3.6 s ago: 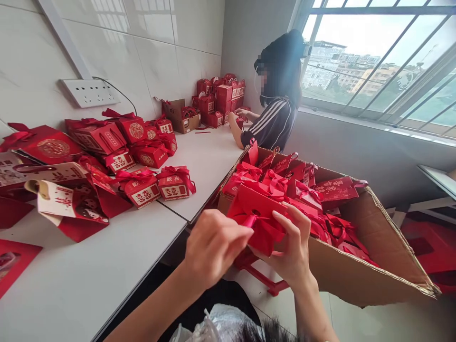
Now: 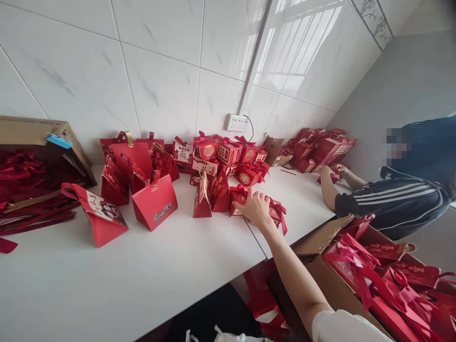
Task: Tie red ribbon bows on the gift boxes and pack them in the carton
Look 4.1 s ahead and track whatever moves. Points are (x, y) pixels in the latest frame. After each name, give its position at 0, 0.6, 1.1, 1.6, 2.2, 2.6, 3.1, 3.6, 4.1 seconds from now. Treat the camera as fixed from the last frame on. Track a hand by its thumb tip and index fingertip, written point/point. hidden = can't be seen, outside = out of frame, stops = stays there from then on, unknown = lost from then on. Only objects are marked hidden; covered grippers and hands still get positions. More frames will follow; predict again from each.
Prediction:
red gift box with ribbon bow: (240, 201) (270, 203) (224, 244) (236, 268) (239, 293) (224, 289) (219, 282) (225, 278) (223, 270)
right hand: (237, 201)/(249, 190) (262, 213)/(278, 194) (214, 253)/(222, 227) (231, 253)/(234, 221) (236, 244)/(233, 231) (226, 249)/(228, 252) (232, 274)/(237, 261) (218, 297)/(207, 301) (238, 276)/(236, 275)

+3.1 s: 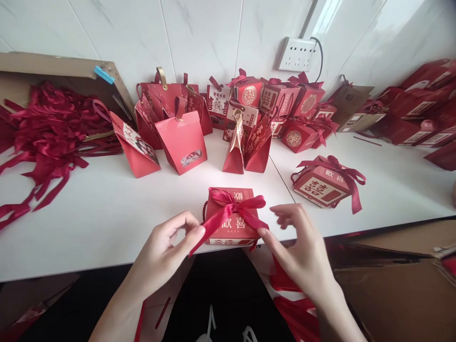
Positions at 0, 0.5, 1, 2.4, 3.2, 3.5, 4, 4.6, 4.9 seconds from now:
red gift box with ribbon bow: (231, 218) (238, 214) (240, 216) (235, 217) (231, 219) (231, 219) (232, 222) (230, 225) (236, 226)
left hand: (203, 225)/(194, 243) (230, 203)/(235, 199) (234, 206)/(235, 205) (211, 207)/(210, 204) (222, 206)/(212, 219) (226, 202)/(220, 216) (221, 209)/(219, 214) (211, 204)/(210, 190) (230, 212)/(230, 209)
right hand: (258, 231)/(267, 219) (235, 249)/(219, 249) (268, 231)/(264, 232) (242, 217)/(239, 202) (239, 211)/(231, 210) (234, 213)/(230, 210) (236, 209)/(231, 214) (242, 255)/(232, 255) (261, 249)/(259, 230)

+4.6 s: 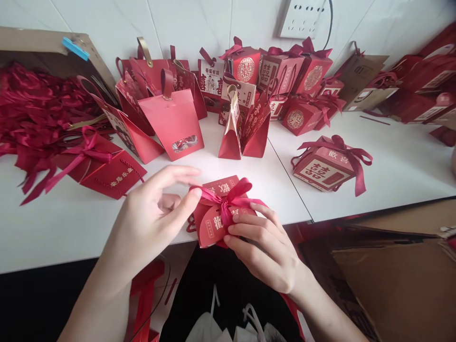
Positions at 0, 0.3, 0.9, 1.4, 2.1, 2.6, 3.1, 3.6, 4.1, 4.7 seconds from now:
left hand: (200, 190)/(199, 176) (223, 199)/(223, 196) (221, 199)/(220, 205) (222, 200)/(218, 197) (208, 191)/(211, 196) (214, 194)/(213, 198) (210, 196)/(206, 201) (203, 202)/(196, 199) (186, 193)/(170, 225) (188, 210)/(181, 234)
right hand: (236, 243)/(225, 242) (256, 236)/(253, 217) (264, 205)/(274, 229) (280, 211)/(286, 223) (235, 188)/(243, 186) (205, 267)/(222, 238) (232, 200)/(243, 199) (241, 192)/(253, 213) (237, 193)/(252, 216) (246, 191)/(259, 217)

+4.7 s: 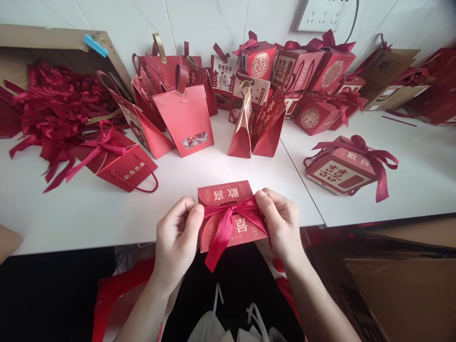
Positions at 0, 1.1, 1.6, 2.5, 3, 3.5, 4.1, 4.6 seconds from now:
red gift box with ribbon bow: (230, 216) (236, 211) (235, 214) (233, 213) (234, 214) (238, 218) outside hidden
left hand: (198, 205)/(191, 229) (226, 195)/(225, 201) (228, 205)/(229, 207) (217, 200)/(216, 187) (204, 203)/(200, 223) (210, 213)/(205, 219) (315, 270)/(328, 278) outside
right hand: (258, 190)/(271, 217) (211, 247)/(201, 235) (278, 260)/(255, 243) (306, 190)/(289, 210) (254, 186)/(266, 208) (245, 254)/(255, 176) unknown

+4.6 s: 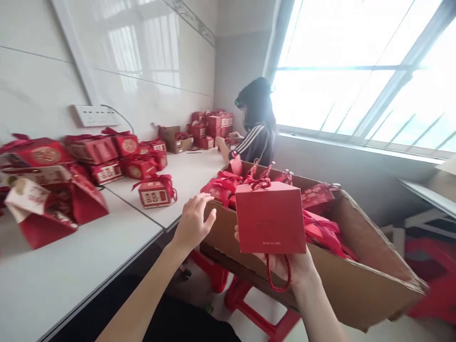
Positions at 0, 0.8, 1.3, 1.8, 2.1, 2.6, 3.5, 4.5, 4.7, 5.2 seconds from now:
red gift box with ribbon bow: (270, 219) (324, 203) hidden hidden hidden hidden hidden hidden hidden hidden
red gift box with ribbon bow: (155, 193) (155, 193) (155, 193) (155, 193) (120, 190) (40, 281) (23, 285) (9, 286) (7, 289) (12, 296)
left hand: (211, 209)/(213, 201) (218, 214)/(221, 204) (216, 225)/(221, 207) (174, 258)/(183, 246) (59, 300)/(73, 294) outside outside/(1, 271) outside outside outside
right hand: (277, 214)/(262, 215) (325, 208)/(335, 194) unknown

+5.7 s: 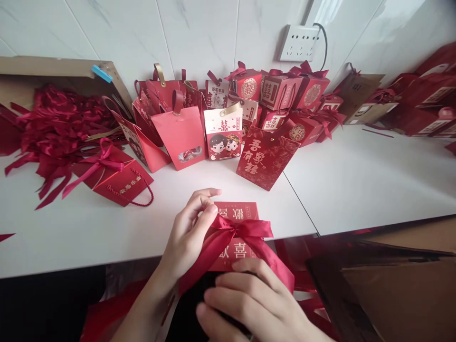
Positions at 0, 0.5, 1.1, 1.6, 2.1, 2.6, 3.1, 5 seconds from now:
red gift box with ribbon bow: (234, 236) (234, 237) (234, 236) (239, 240) (271, 253) hidden hidden hidden
left hand: (212, 203)/(213, 217) (215, 212)/(204, 230) (203, 222)/(198, 242) (215, 217)/(205, 230) (275, 295)/(292, 299) (291, 300)/(313, 317) (390, 260)/(400, 246) (365, 288)/(400, 285)
right hand: (226, 319)/(212, 309) (257, 212)/(272, 238) (264, 212)/(278, 241) (257, 278)/(263, 200) (258, 264)/(315, 219) (294, 296)/(423, 274) unknown

